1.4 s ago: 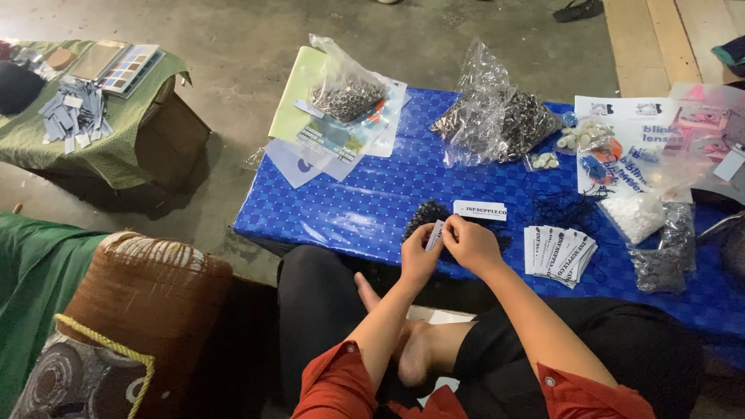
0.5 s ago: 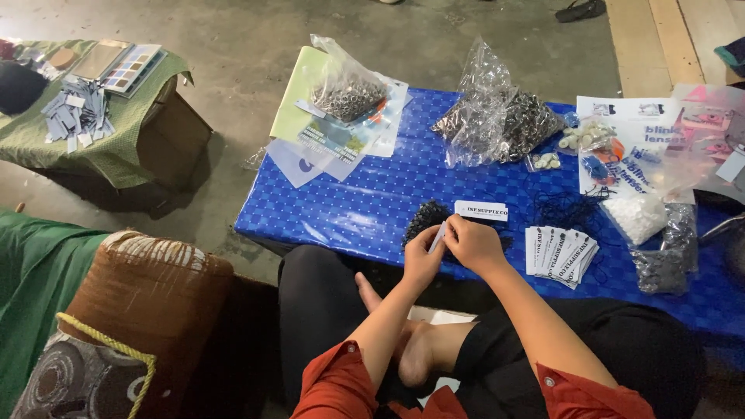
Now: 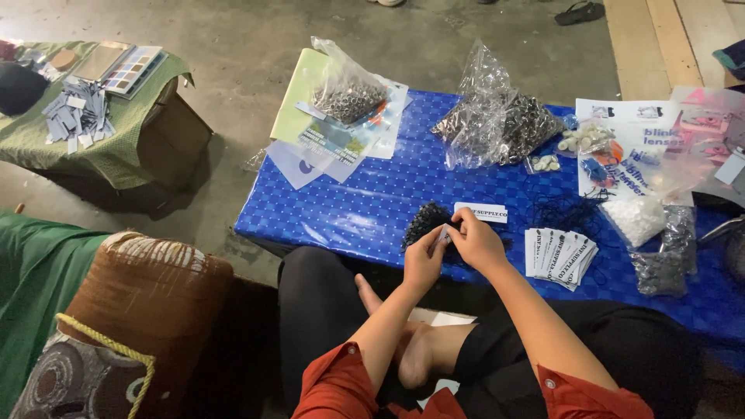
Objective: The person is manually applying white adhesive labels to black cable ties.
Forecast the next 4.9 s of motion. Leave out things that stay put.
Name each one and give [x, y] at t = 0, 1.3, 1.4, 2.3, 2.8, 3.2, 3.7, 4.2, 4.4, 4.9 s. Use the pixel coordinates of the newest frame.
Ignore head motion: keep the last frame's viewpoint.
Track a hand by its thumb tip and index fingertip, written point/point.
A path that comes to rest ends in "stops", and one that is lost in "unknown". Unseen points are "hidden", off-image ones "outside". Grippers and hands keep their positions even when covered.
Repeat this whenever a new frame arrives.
white printed label tag: [442, 236] [441, 237] [441, 236] [492, 250] [544, 269] [538, 261] [521, 268] [516, 262] [522, 263] [522, 262]
thin black string tie: [448, 229] [456, 223] [457, 223] [541, 215] [594, 222] [580, 222] [555, 221] [556, 218] [559, 219] [563, 218]
left hand: [445, 241]/[444, 225] [446, 235]/[444, 241] [446, 236]/[444, 243] [476, 262]/[485, 251] [532, 274]/[537, 269] [531, 280]/[550, 242] [524, 273]/[532, 249] [524, 243]/[526, 256] [529, 249]/[536, 244] [537, 252]/[535, 243]
right hand: [450, 231]/[456, 225] [462, 216]/[462, 212] [468, 210]/[468, 207] [577, 174]/[579, 174] [633, 174]/[636, 176] [610, 181]/[611, 180] [583, 182]/[582, 182] [598, 172]/[600, 173] [598, 174]/[600, 173] [610, 170]/[614, 170]

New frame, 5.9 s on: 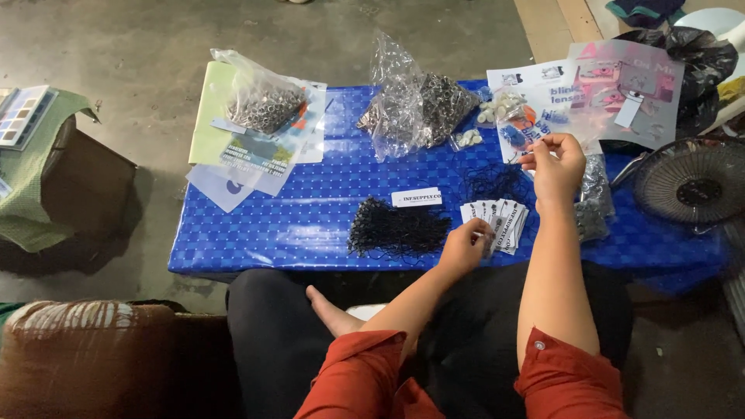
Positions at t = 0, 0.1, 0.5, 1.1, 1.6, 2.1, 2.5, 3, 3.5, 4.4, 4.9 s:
thin black string tie: hidden hidden hidden hidden hidden hidden hidden hidden [375, 231] [349, 220] [351, 228]
left hand: [484, 239]/[489, 232] [489, 235]/[493, 227] [480, 244]/[488, 234] [480, 250]/[488, 235] [471, 251]/[482, 235] [369, 239]/[373, 232] [369, 236]/[369, 229] [373, 234]/[372, 234] [368, 231]/[368, 228] [322, 218]/[324, 213] [337, 231]/[335, 219]
right hand: [539, 143]/[540, 142] [540, 143]/[540, 142] [530, 142]/[528, 142] [521, 147]/[520, 146] [512, 172]/[517, 159] [439, 188]/[433, 187] [390, 234]/[384, 233] [388, 230]/[377, 217] [382, 230]/[377, 230] [397, 214]/[394, 212] [416, 200]/[409, 200]

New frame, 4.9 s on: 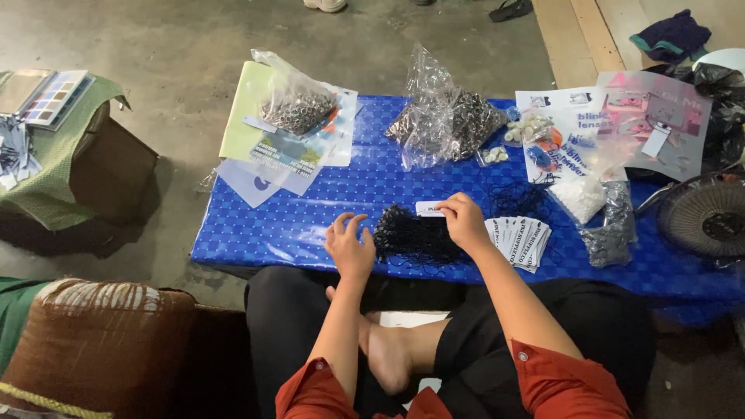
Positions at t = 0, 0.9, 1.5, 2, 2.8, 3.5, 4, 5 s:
white printed label tag: [433, 208] [438, 209] [437, 208] [427, 213] [410, 236] [409, 236] [411, 236] [427, 220]
thin black string tie: [380, 230] [404, 239] [404, 237] [401, 236] [393, 232] [399, 233] [401, 233] [384, 214]
left hand: [365, 232]/[365, 220] [401, 242]/[402, 241] [399, 241]/[399, 239] [396, 238]/[397, 237] [392, 236]/[391, 237] [405, 241]/[404, 229] [410, 239]/[407, 231] [346, 208]/[343, 209]
right hand: [443, 209]/[437, 208] [457, 217]/[452, 204] [452, 215]/[449, 204] [442, 220]/[434, 213] [423, 236]/[410, 236] [419, 236]/[411, 238] [414, 234]/[402, 232] [439, 224]/[418, 221]

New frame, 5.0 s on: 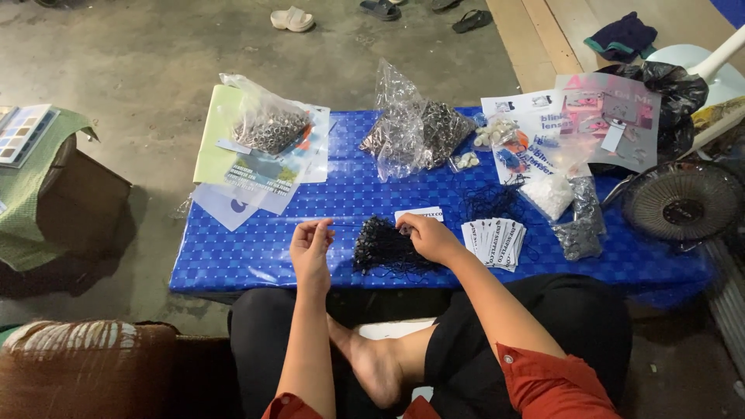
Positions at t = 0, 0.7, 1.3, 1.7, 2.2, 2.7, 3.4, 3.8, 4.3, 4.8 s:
white printed label tag: [406, 228] [427, 215] [555, 225] [531, 238] [518, 242] [518, 243] [515, 244] stops
thin black string tie: [363, 226] [378, 219] [498, 222] [499, 213] [501, 204] [499, 206] hidden hidden hidden hidden
left hand: [324, 223]/[321, 224] [341, 224]/[337, 225] [455, 236]/[454, 235] [471, 215]/[473, 213] [482, 198]/[482, 194] [464, 212]/[460, 189] [371, 255]/[372, 242] [376, 259]/[378, 245] [371, 258]/[372, 246] [361, 258]/[362, 251]
right hand: [417, 231]/[397, 230] [425, 217]/[420, 215] [555, 212]/[546, 207] [533, 216]/[532, 213] [519, 223]/[518, 221] [518, 223]/[516, 220] [517, 231]/[518, 219] [515, 229]/[516, 222] [516, 215]/[518, 214] [424, 239]/[423, 239]

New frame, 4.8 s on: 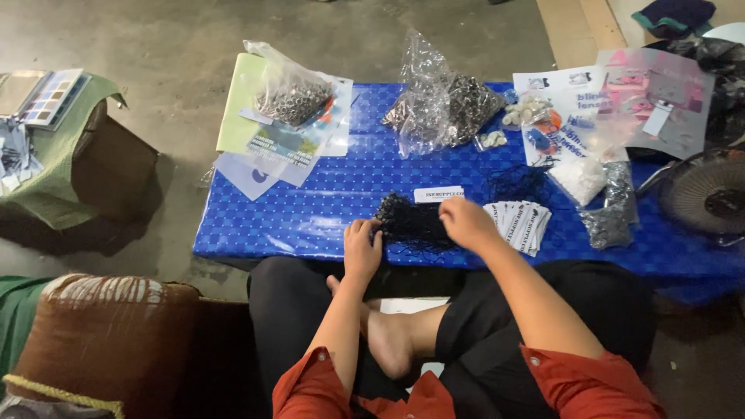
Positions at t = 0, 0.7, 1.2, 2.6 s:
left hand: [378, 233]/[379, 227] [385, 224]/[387, 218] [399, 227]/[401, 226] [406, 235]/[406, 231]
right hand: [444, 217]/[442, 217] [414, 242]/[410, 238] [411, 235]/[402, 214] [425, 219]/[423, 214]

